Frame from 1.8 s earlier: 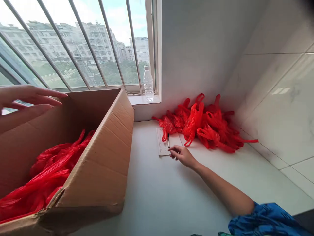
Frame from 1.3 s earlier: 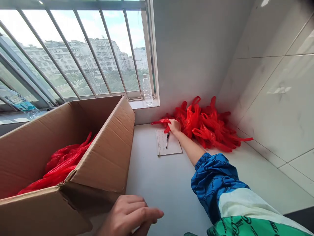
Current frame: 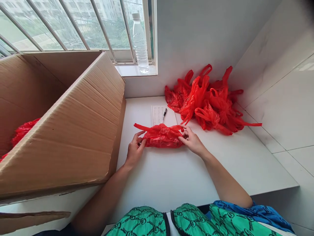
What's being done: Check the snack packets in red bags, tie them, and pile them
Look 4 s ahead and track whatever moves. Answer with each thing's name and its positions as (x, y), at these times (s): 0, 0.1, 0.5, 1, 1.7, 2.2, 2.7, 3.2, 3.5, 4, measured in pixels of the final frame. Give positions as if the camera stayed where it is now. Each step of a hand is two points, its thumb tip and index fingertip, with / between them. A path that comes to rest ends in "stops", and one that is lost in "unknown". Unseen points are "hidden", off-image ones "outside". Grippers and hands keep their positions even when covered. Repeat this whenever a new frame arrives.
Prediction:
red plastic snack bag: (163, 136) (162, 136) (165, 136) (162, 136) (158, 139) (161, 153) (162, 156) (158, 146) (158, 147) (159, 150)
left hand: (147, 139)/(145, 133) (146, 138)/(143, 131) (156, 143)/(158, 139) (159, 143)/(157, 130) (152, 138)/(151, 131) (146, 132)/(155, 134) (162, 146)/(162, 147) (149, 137)/(149, 136) (157, 144)/(159, 140) (161, 147)/(162, 137)
right hand: (178, 138)/(179, 127) (180, 136)/(180, 125) (176, 135)/(174, 131) (166, 145)/(168, 129) (163, 147)/(161, 135) (166, 143)/(166, 135) (172, 142)/(170, 138) (177, 144)/(176, 142) (172, 142)/(172, 141) (169, 144)/(172, 143)

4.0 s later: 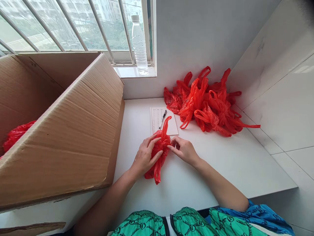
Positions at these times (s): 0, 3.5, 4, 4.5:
red plastic snack bag: (207, 121) (207, 121) (207, 121) (220, 118)
right hand: (169, 146)/(172, 146) (164, 150)/(164, 150) (203, 123)/(200, 121) (229, 113)/(226, 110)

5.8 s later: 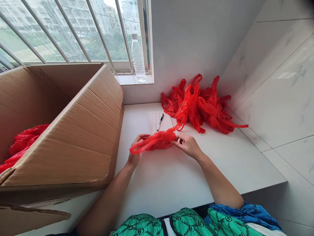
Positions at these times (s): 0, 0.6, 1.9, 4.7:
red plastic snack bag: (159, 140) (161, 148) (163, 148) (165, 153)
left hand: (144, 138)/(150, 137) (157, 146)/(158, 146) (150, 143)/(150, 146) (162, 151)/(159, 142)
right hand: (172, 142)/(176, 143) (172, 145)/(173, 144) (182, 135)/(182, 138) (174, 139)/(167, 137)

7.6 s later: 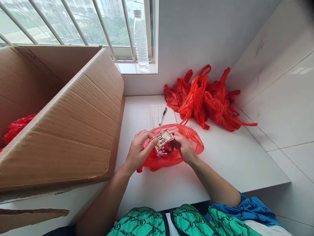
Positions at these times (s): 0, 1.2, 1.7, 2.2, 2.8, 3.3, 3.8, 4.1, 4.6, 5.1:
red plastic snack bag: (171, 148) (171, 148) (168, 150) (169, 148) (169, 158) (182, 152) (184, 153) (176, 147) (176, 144) (176, 144)
cream and brown snack packet: (163, 139) (156, 148) (170, 143) (177, 144) (177, 144) hidden hidden hidden hidden hidden
left hand: (157, 139)/(154, 146) (153, 136)/(152, 142) (144, 135)/(148, 130) (148, 174)/(141, 155) (149, 163)/(138, 155) (145, 138)/(141, 139) (180, 122)/(179, 109) (175, 124)/(172, 107) (176, 120)/(174, 109) (171, 119)/(171, 111)
right hand: (172, 135)/(165, 139) (161, 150)/(162, 159) (174, 149)/(169, 149) (197, 145)/(197, 139) (208, 133)/(211, 134) (206, 106)/(202, 106) (177, 113)/(167, 112) (184, 104)/(170, 106) (186, 100)/(173, 100) (182, 103)/(171, 110)

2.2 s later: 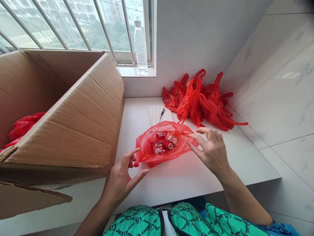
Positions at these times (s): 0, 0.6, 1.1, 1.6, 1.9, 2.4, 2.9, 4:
red plastic snack bag: (164, 144) (163, 148) (172, 140) (175, 141) (169, 139) (170, 137) (169, 137) (166, 140)
left hand: (145, 168)/(139, 150) (146, 156)/(136, 150) (142, 131)/(139, 132) (173, 117)/(173, 106) (170, 121)/(167, 106) (170, 116)/(169, 107) (166, 115)/(166, 110) (162, 118)/(161, 115)
right hand: (191, 141)/(191, 135) (197, 127)/(200, 127) (194, 103)/(192, 103) (170, 110)/(162, 109) (176, 102)/(165, 104) (179, 99)/(168, 99) (176, 102)/(166, 108) (174, 122)/(176, 123)

